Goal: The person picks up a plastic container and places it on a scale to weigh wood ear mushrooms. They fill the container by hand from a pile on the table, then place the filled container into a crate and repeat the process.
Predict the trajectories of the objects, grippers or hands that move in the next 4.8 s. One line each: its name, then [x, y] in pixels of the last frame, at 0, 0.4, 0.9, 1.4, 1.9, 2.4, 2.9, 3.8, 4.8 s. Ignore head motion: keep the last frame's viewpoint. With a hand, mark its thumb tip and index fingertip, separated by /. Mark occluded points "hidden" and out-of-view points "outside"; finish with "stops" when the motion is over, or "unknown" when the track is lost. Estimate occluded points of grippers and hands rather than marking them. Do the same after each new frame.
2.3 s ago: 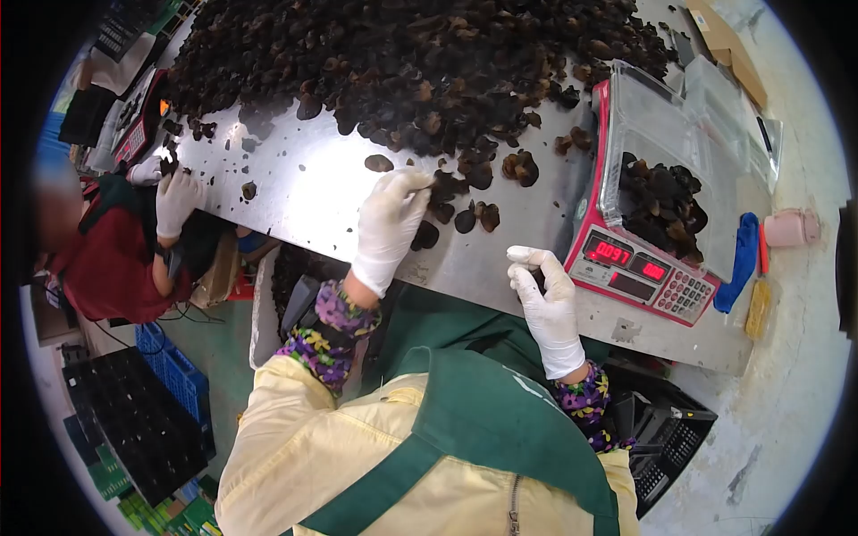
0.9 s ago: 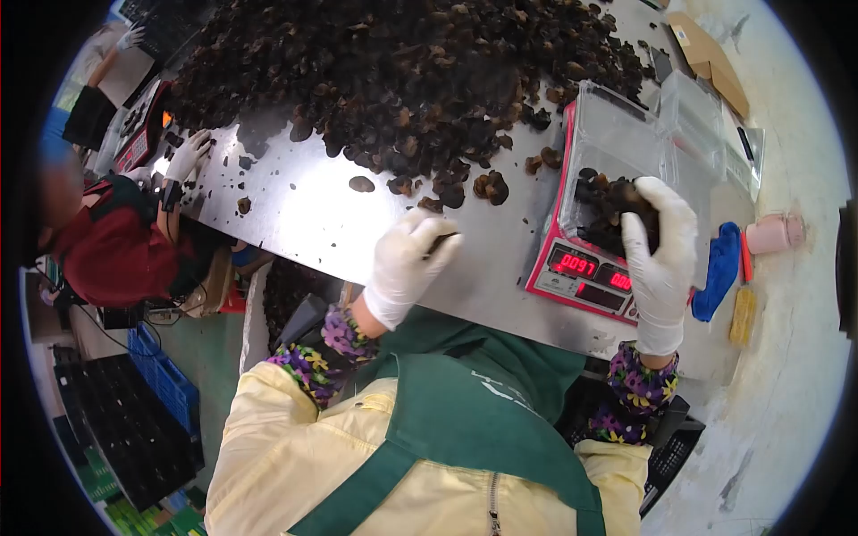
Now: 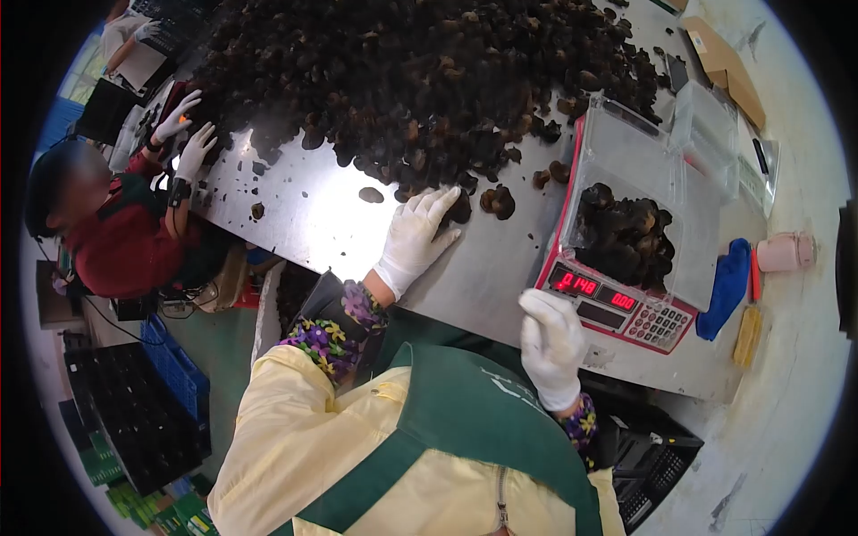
small bunch of wood ear mushrooms: [460, 209] [460, 209] [477, 250] [522, 301] [529, 332] [534, 328] [581, 341] hidden hidden
handful of wood ear mushrooms: hidden hidden hidden hidden [432, 197] [438, 199] [450, 175] [612, 219] hidden
left hand: [451, 230]/[454, 191] [438, 259]/[427, 220] [416, 203]/[412, 179] [429, 161]/[426, 146] [442, 201]/[438, 184] [452, 196]/[448, 190] [459, 176]/[453, 165] [613, 256]/[631, 180] [566, 246]/[560, 220]
right hand: [530, 317]/[528, 301] [472, 238]/[468, 214] [478, 253]/[474, 242] [543, 283]/[518, 279] [526, 310]/[521, 314] [515, 325]/[513, 316] [559, 332]/[560, 324] [684, 319]/[697, 301] [715, 192]/[692, 178]

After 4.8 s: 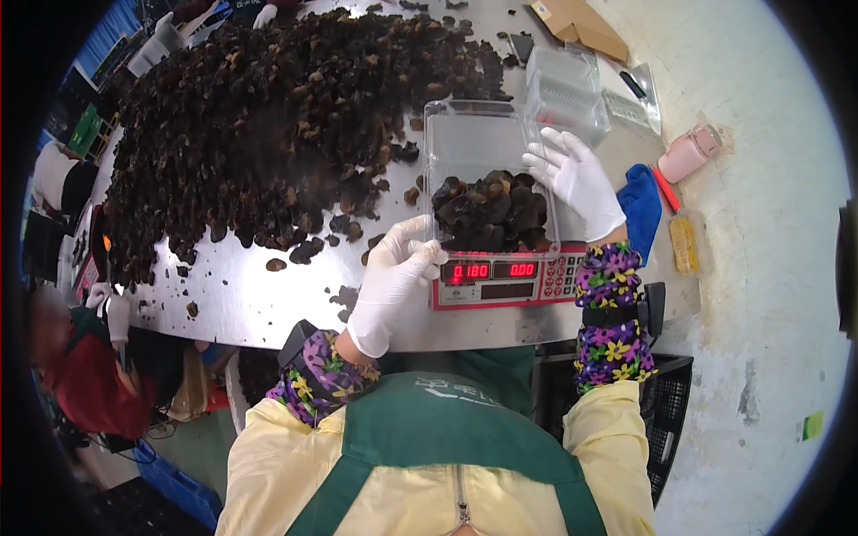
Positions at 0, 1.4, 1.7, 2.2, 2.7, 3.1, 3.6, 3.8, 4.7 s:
clear plastic clamshell container: [491, 192] [616, 327] [647, 450] hidden hidden hidden hidden hidden hidden
clear plastic clamshell container: hidden hidden hidden hidden [561, 90] [576, 94] [504, 181] [504, 188] [498, 183]
few wood ear mushroom pieces: hidden hidden hidden hidden hidden [341, 223] [326, 224] [386, 244] [403, 230]
left hand: [432, 242]/[426, 224] [516, 352]/[527, 330] [411, 273]/[419, 264] [365, 270]/[371, 261] [284, 275]/[285, 264] [337, 223]/[334, 215] [307, 211]/[316, 213] [378, 244]/[374, 226] [397, 227]/[392, 226]
right hand: [568, 134]/[544, 132] [639, 353]/[642, 326] [660, 457]/[658, 459] [675, 279]/[676, 269] [582, 123]/[579, 117] [635, 100]/[634, 97] [539, 242]/[536, 230] [519, 262]/[516, 233] [503, 262]/[495, 240]

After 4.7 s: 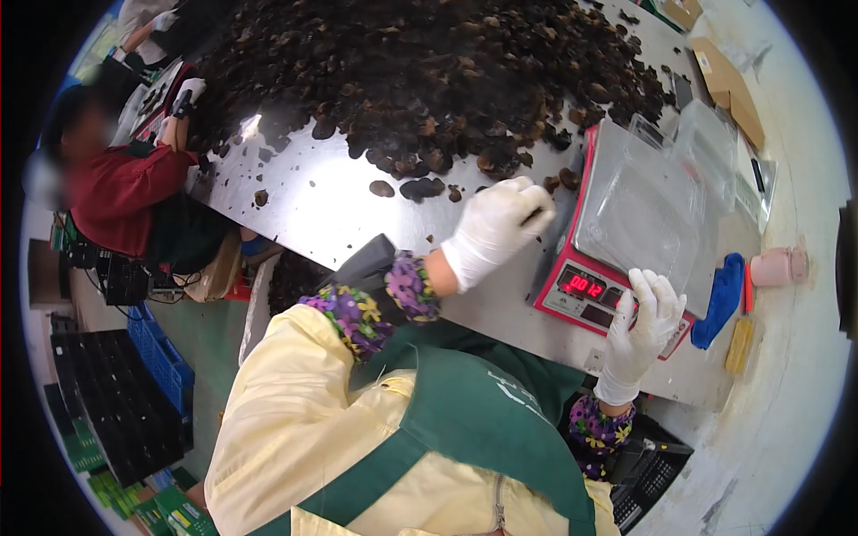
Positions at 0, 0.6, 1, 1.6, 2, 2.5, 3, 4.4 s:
few wood ear mushroom pieces: [532, 214] [640, 230] stops
small bunch of wood ear mushrooms: hidden hidden [415, 207] [425, 223] [420, 254] [415, 220] [657, 249] hidden
left hand: [548, 214]/[543, 210] [535, 229]/[543, 201] [412, 217]/[418, 203] [427, 221]/[425, 209] [433, 252]/[430, 246] [419, 210]/[428, 200] [661, 257]/[677, 219] [463, 184]/[469, 168]
right hand: [626, 295]/[633, 273] [603, 305]/[604, 288] [474, 256]/[467, 234] [480, 267]/[477, 239] [485, 270]/[484, 237] [481, 272]/[486, 238] [465, 301]/[480, 261] [527, 307]/[525, 284]

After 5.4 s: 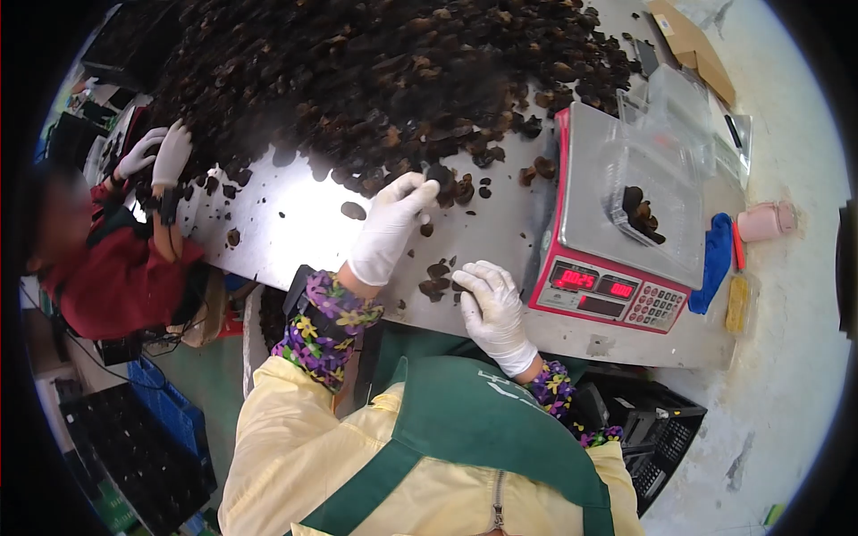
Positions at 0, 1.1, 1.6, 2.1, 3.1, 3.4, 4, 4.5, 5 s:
handful of wood ear mushrooms: hidden hidden hidden hidden [378, 193] [380, 216] [351, 184] [374, 187] [374, 154]
left hand: [434, 186]/[432, 193] [405, 140]/[394, 120] [367, 207]/[367, 197] [457, 229]/[453, 212] [378, 194]/[370, 186] [392, 211]/[389, 196] [369, 175]/[368, 178] [389, 187]/[374, 187] [391, 153]/[380, 153]
right hand: [465, 294]/[460, 275] [472, 242]/[466, 215] [482, 275]/[475, 255] [485, 280]/[476, 264] [466, 291]/[452, 282] [470, 290]/[459, 279] stops

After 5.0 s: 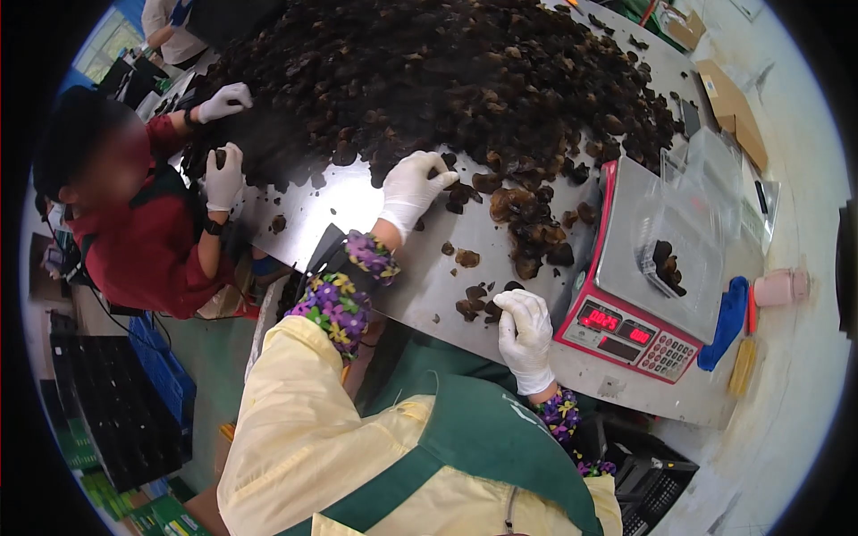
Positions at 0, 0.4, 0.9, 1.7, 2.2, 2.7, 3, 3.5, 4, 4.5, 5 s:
handful of wood ear mushrooms: [434, 173] [402, 169] [407, 170] [398, 225] [414, 194] [682, 236] [706, 286] hidden hidden hidden hidden
brown wood ear mushroom pieces: hidden hidden hidden hidden hidden hidden hidden hidden hidden [549, 245] [567, 286]
left hand: [450, 176]/[440, 173] [420, 170]/[410, 157] [422, 171]/[419, 159] [413, 221]/[411, 208] [436, 194]/[433, 192] [685, 245]/[685, 232] [704, 302]/[720, 262] [450, 233]/[447, 212] [460, 270]/[465, 257] [474, 277]/[481, 262] [496, 268]/[502, 254]

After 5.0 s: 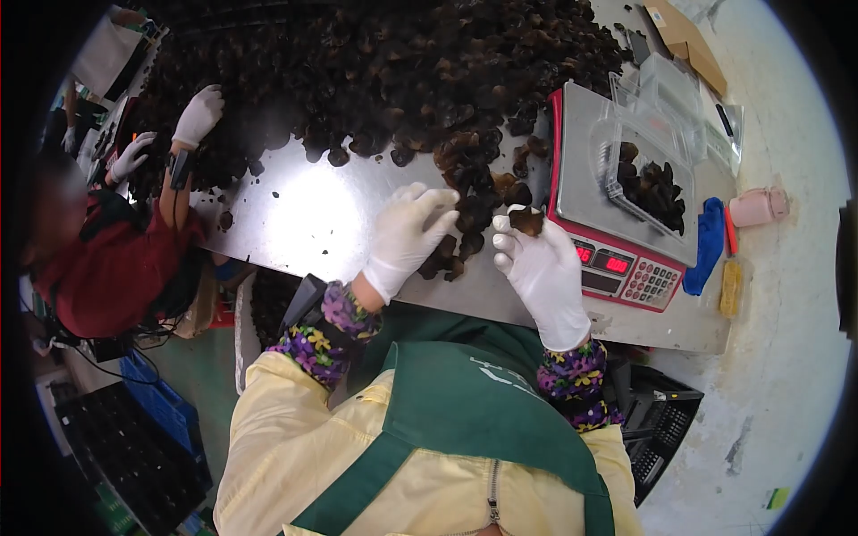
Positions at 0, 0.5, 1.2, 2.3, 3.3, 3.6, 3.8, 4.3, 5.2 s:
brown wood ear mushroom pieces: [527, 221] [516, 283] [662, 195] hidden hidden hidden hidden hidden hidden
handful of wood ear mushrooms: hidden [432, 196] [405, 239] [425, 169] [416, 172] [429, 223] [439, 191] [497, 178] [630, 162]
left hand: [449, 216]/[453, 200] [424, 186]/[430, 192] [422, 230]/[427, 225] [438, 149]/[445, 146] [452, 178]/[447, 169] [442, 222]/[433, 213] [451, 204]/[460, 187] [539, 183]/[537, 172] [513, 193]/[511, 182]
right hand: [545, 219]/[516, 205] [519, 259]/[502, 249] [656, 190]/[661, 166] [496, 304]/[494, 294] [492, 302]/[491, 290] [493, 302]/[492, 289] [493, 302]/[492, 290] [493, 307]/[493, 293] [491, 309]/[490, 296]

